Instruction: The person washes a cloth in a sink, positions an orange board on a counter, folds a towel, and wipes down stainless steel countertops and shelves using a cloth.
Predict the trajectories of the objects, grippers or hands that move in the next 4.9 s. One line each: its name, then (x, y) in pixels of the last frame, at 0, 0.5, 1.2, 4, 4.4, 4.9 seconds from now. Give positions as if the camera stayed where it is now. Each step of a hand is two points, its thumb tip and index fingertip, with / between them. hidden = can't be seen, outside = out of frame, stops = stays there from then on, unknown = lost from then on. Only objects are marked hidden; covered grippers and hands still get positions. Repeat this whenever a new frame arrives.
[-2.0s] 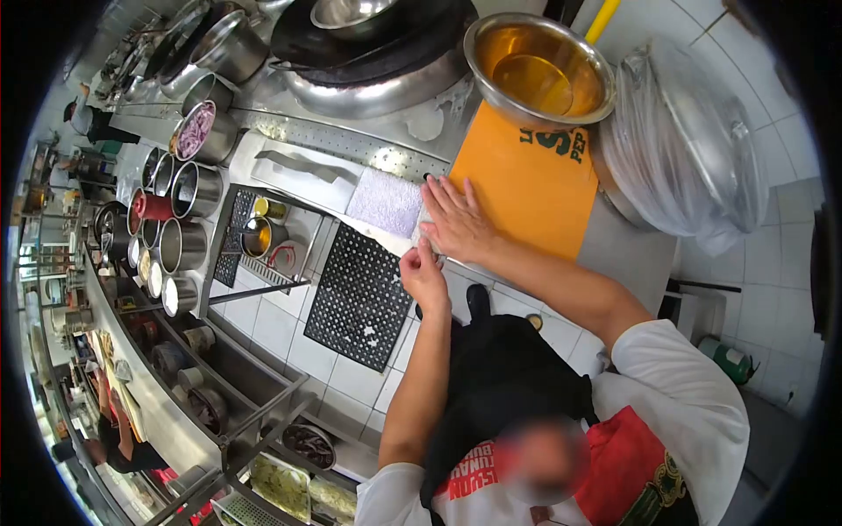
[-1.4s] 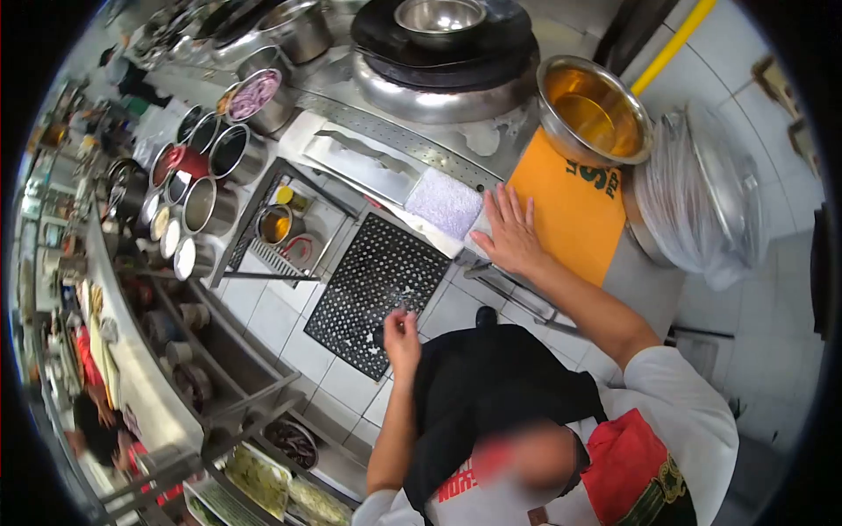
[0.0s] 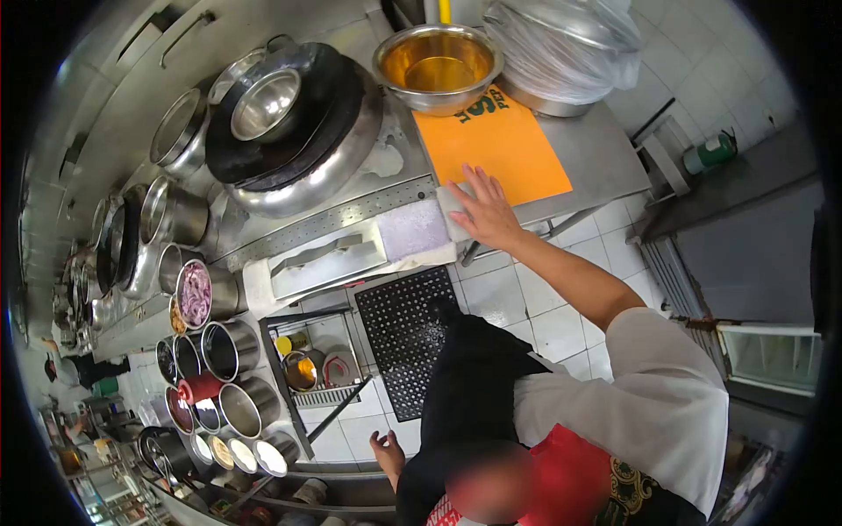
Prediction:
grey wiping cloth: hidden outside outside hidden (288, 510) (307, 515)
left hand: (388, 432)/(376, 433) (434, 438)/(438, 438) outside unknown
right hand: (456, 215)/(454, 187) (473, 334)/(451, 323) outside unknown

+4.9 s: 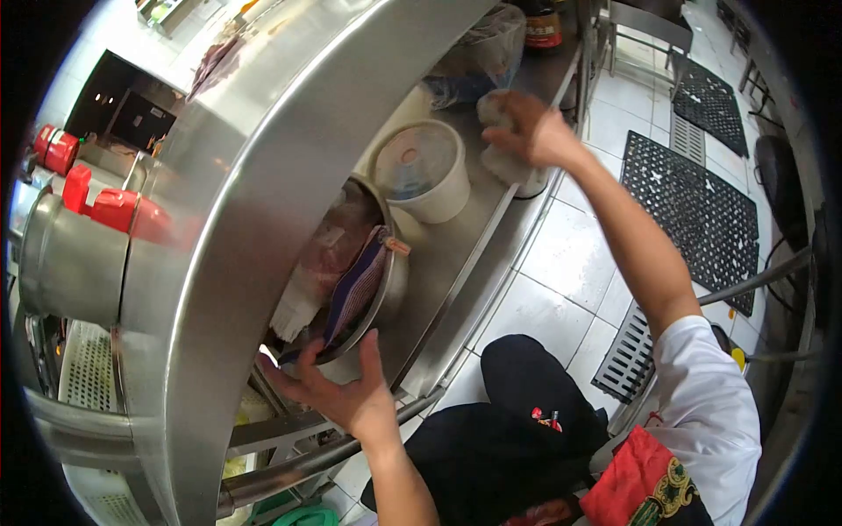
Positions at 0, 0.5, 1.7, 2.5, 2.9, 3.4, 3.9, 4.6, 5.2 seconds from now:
grey wiping cloth: (507, 137) (500, 134) hidden (539, 114) (424, 124) (519, 139) (463, 305) hidden hidden
white lidded plastic tub: (421, 171) (421, 171) (423, 449) (426, 218) (423, 391) (404, 189) (463, 19) hidden hidden
steel bowl holding bags: (342, 274) (305, 287) hidden (310, 282) (310, 282) (310, 282) (310, 282) hidden hidden
left hand: (369, 337)/(322, 344) (320, 349)/(281, 352) (426, 511)/(400, 511) (447, 279)/(405, 292) (436, 459)/(397, 469) (419, 228)/(376, 237) outside (336, 337)/(294, 344) (262, 360)/(244, 374)
right hand: (501, 130)/(499, 97) (490, 147)/(477, 114) (379, 164)/(359, 166) (534, 141)/(515, 128) (405, 133)/(397, 114) (531, 163)/(508, 145) (434, 338)/(410, 327) (394, 158)/(396, 120) (392, 156)/(382, 142)

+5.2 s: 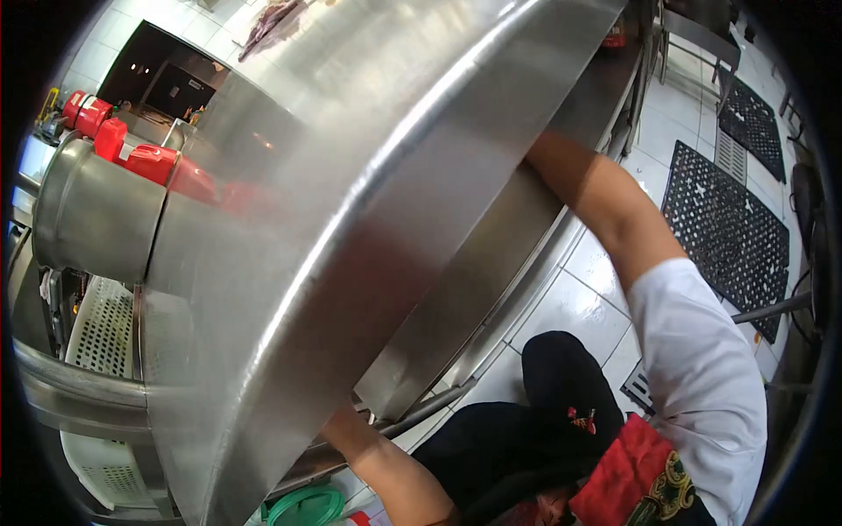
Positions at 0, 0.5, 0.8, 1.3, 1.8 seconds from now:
grey wiping cloth: hidden (370, 360) (391, 348) (431, 323) (474, 295)
steel bowl holding bags: hidden hidden hidden (339, 326) (419, 173)
left hand: (311, 333)/(288, 348) (277, 328)/(255, 339) (272, 332)/(250, 337) (270, 340)/(247, 339) (378, 184)/(344, 197)
right hand: (457, 136)/(446, 120) (387, 363)/(356, 365) (431, 170)/(423, 150) (416, 224)/(403, 205) (489, 296)/(479, 276)

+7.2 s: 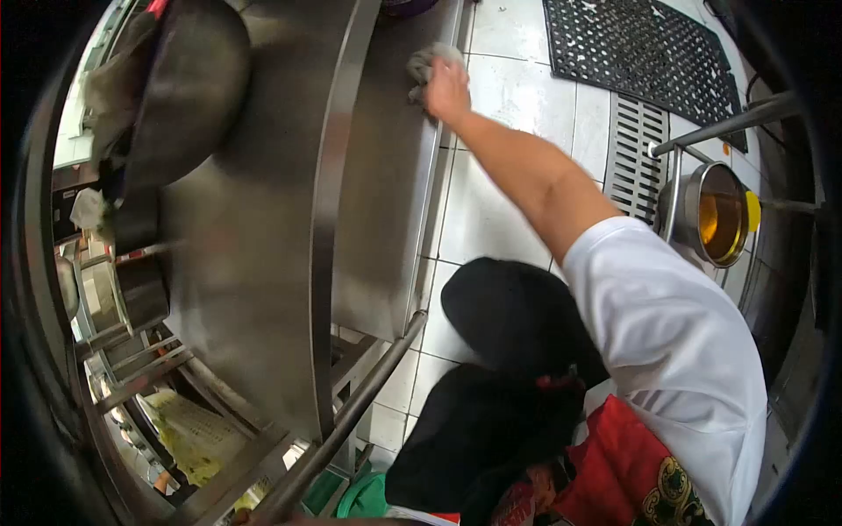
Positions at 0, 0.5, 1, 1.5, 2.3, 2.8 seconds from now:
grey wiping cloth: (432, 74) (414, 331) outside (323, 330) hidden hidden
left hand: outside outside (237, 509)/outside (242, 517)/(219, 495) unknown
right hand: (436, 80)/(439, 60) (388, 345)/(400, 331) outside (340, 333)/(336, 310) unknown

